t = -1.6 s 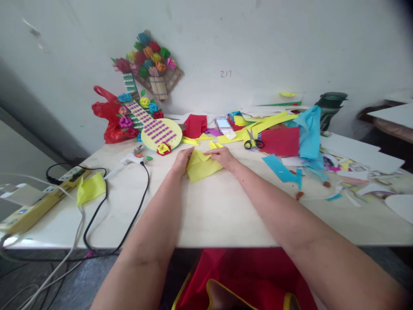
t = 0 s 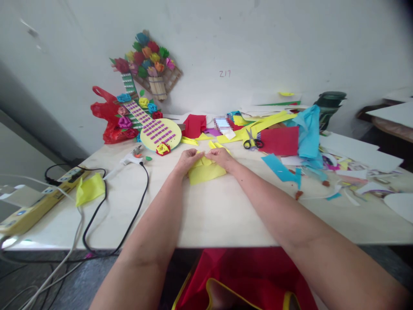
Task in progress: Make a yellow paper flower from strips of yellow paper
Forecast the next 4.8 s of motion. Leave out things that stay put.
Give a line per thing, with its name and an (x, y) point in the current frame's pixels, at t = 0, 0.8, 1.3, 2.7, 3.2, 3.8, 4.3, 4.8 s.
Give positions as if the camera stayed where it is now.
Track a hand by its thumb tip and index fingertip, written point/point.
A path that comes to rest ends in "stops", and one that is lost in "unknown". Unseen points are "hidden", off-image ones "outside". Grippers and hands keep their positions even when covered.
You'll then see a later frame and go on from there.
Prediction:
yellow paper sheet: (205, 170) (206, 170) (206, 171) (203, 166) (204, 159) stops
left hand: (204, 155)/(197, 159) (205, 154)/(200, 157) (205, 154)/(200, 158) (200, 150)/(196, 153) (195, 145)/(192, 150) (201, 152)/(196, 155) (198, 151)/(195, 154) (197, 152)/(195, 155)
right hand: (205, 155)/(208, 160) (205, 156)/(209, 160) (205, 156)/(208, 160) (208, 151)/(208, 153) (208, 151)/(210, 149) (206, 153)/(210, 154) (207, 155)/(214, 157) (206, 153)/(205, 150)

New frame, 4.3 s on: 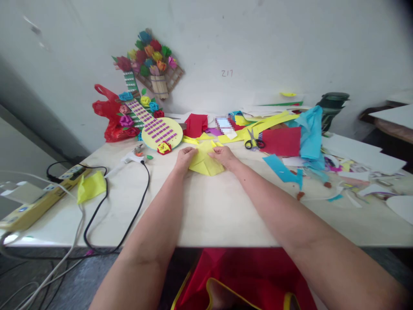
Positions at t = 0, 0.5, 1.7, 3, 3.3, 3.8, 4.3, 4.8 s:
yellow paper sheet: (206, 159) (206, 159) (205, 162) (206, 164) (207, 164) (206, 157) (202, 149) (206, 154)
left hand: (199, 151)/(196, 154) (198, 151)/(196, 154) (197, 145)/(196, 152) (204, 151)/(197, 155) (204, 152)/(199, 154) (200, 148)/(197, 150) (194, 144)/(190, 145) (201, 154)/(197, 147)
right hand: (208, 155)/(215, 157) (207, 152)/(206, 150) (211, 153)/(205, 152) (207, 154)/(207, 155) (207, 154)/(207, 154) (213, 141)/(211, 148) (206, 151)/(209, 151) (212, 150)/(217, 152)

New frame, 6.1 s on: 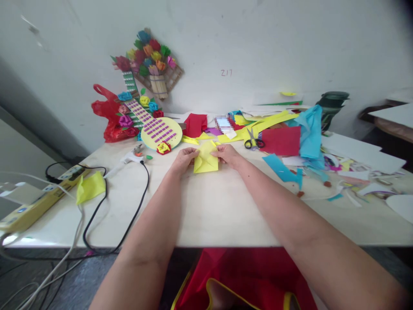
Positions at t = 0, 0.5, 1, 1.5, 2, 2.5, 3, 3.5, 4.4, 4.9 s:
right hand: (209, 154)/(215, 155) (211, 152)/(210, 153) (212, 151)/(208, 148) (214, 146)/(210, 150) (209, 152)/(207, 148) (207, 154)/(209, 153) (207, 154)/(210, 155) (206, 155)/(208, 156) stops

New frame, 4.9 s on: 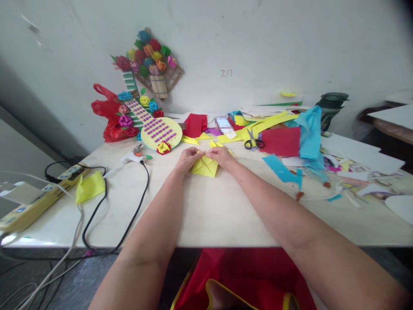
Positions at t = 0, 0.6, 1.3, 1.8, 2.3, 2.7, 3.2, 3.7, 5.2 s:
yellow paper sheet: (205, 165) (202, 164) (201, 161) (203, 157) stops
left hand: (206, 154)/(201, 155) (201, 150)/(196, 155) (197, 148)/(194, 151) (202, 153)/(197, 151) (202, 152)/(196, 155) (199, 151)/(197, 156) (196, 150)/(199, 153) (199, 154)/(197, 157) (196, 154)/(199, 152)

